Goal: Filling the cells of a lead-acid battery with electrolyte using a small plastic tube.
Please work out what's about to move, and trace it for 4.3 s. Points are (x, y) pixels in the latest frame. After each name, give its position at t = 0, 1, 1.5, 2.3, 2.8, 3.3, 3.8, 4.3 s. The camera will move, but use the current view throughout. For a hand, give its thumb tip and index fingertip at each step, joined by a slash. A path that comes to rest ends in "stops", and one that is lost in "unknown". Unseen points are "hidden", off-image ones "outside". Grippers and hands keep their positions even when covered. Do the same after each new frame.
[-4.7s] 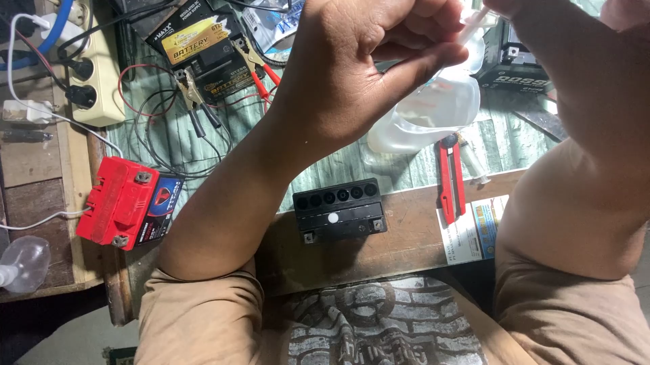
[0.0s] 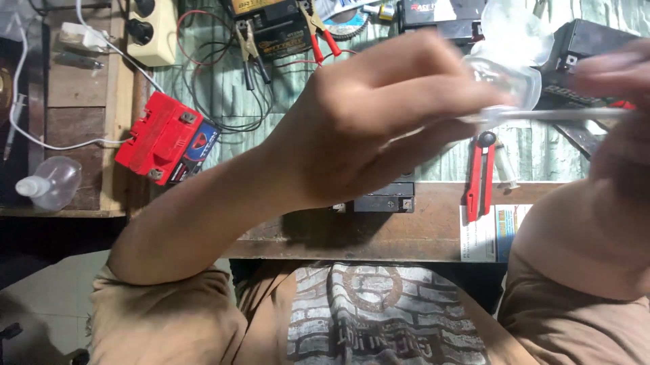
thin clear plastic syringe with white plunger: (500, 115) (383, 137) (384, 139) (383, 141) (384, 140) (380, 140) stops
left hand: (473, 122)/(504, 94) (379, 151)/(387, 131) (381, 154)/(389, 136) (384, 156)/(391, 139) (383, 153)/(387, 139) (378, 151)/(387, 139) (379, 150)/(384, 134) (377, 149)/(381, 135)

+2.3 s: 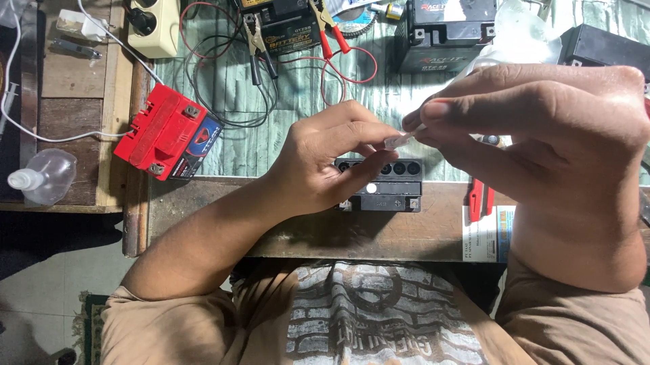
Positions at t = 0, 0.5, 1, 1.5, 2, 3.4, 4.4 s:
thin clear plastic syringe with white plunger: (395, 141) (395, 140) (391, 139) (391, 138) (388, 137) (569, 70) (548, 31)
left hand: (394, 156)/(402, 138) (391, 153)/(397, 139) (387, 150)/(397, 139) (388, 149)/(394, 134) (386, 148)/(391, 134) (564, 102)/(589, 62) (545, 56)/(555, 28)
right hand: (418, 127)/(436, 111) (404, 125)/(425, 109) (401, 131)/(416, 118) (399, 130)/(411, 124) (402, 135)/(406, 131) (573, 85)/(584, 74) (558, 10)/(577, 19)

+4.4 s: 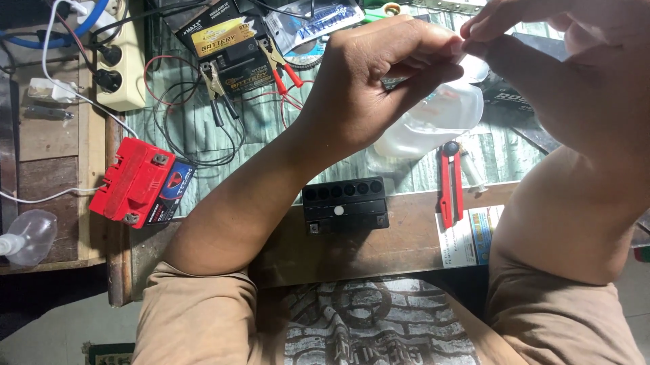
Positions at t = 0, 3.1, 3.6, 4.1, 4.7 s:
thin clear plastic syringe with white plunger: (460, 51) (448, 76) (391, 137) (359, 163) (359, 164)
left hand: (458, 75)/(459, 52) (442, 82)/(445, 66) (392, 148)/(380, 137) (346, 177)/(341, 171) (351, 180)/(341, 166)
right hand: (470, 30)/(486, 36) (605, 105)/(620, 82) (462, 110)/(481, 45) (377, 171)/(385, 110) (371, 168)/(380, 137)

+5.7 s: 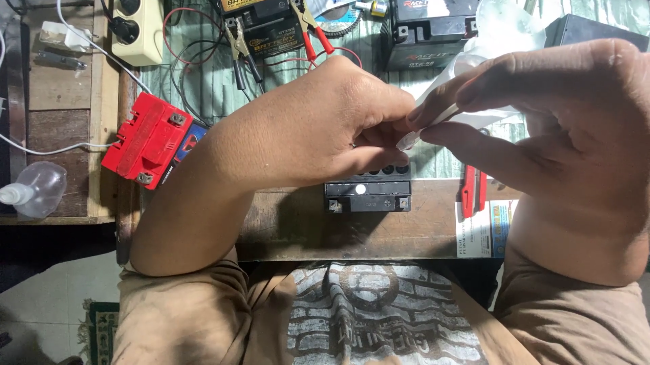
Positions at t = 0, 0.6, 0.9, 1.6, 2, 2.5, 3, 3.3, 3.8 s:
right hand: (423, 139)/(463, 123) (423, 140)/(459, 120) (426, 142)/(436, 99) (415, 136)/(457, 89) (411, 134)/(446, 103) (412, 132)/(430, 124) (408, 139)/(417, 136) (409, 145)/(411, 140) (414, 142)/(412, 138)

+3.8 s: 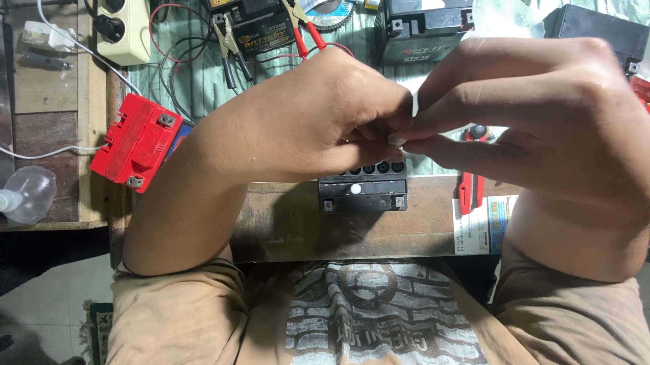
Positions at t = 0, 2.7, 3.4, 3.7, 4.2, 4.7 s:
thin clear plastic syringe with white plunger: (397, 141) (505, 63) (532, 49) (552, 46) (519, 22) (515, 5)
left hand: (402, 152)/(368, 141) (498, 101)/(514, 55) (512, 88)/(527, 49) (525, 94)/(547, 34) (512, 64)/(528, 14) (505, 43)/(518, 8)
right hand: (407, 141)/(405, 137) outside (522, 65)/(543, 20) (552, 54)/outside (522, 18)/(540, 16) (505, 0)/(535, 5)

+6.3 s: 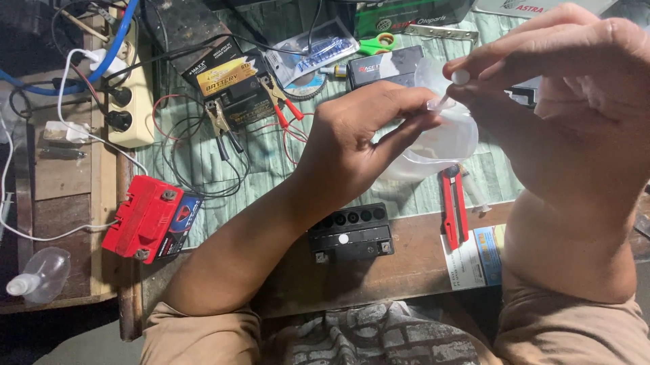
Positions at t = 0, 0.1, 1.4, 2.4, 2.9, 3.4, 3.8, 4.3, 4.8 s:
thin clear plastic syringe with white plunger: (437, 103) (438, 104) (442, 113) (448, 121) (514, 212) (428, 222) (422, 211) (412, 208) (407, 207)
left hand: (436, 127)/(437, 101) (436, 127)/(438, 103) (440, 134)/(442, 113) (437, 138)/(441, 112) (469, 233)/(470, 204) (413, 226)/(401, 226) (401, 216)/(395, 218) (390, 211)/(390, 211) (388, 209)/(381, 211)
right hand: (440, 81)/(493, 81) (439, 76)/(491, 87) (472, 65)/(512, 95) (434, 132)/(487, 57) (527, 197)/(550, 193) (430, 207)/(546, 218) (419, 209)/(511, 217) (408, 206)/(485, 205) (405, 210)/(472, 200)

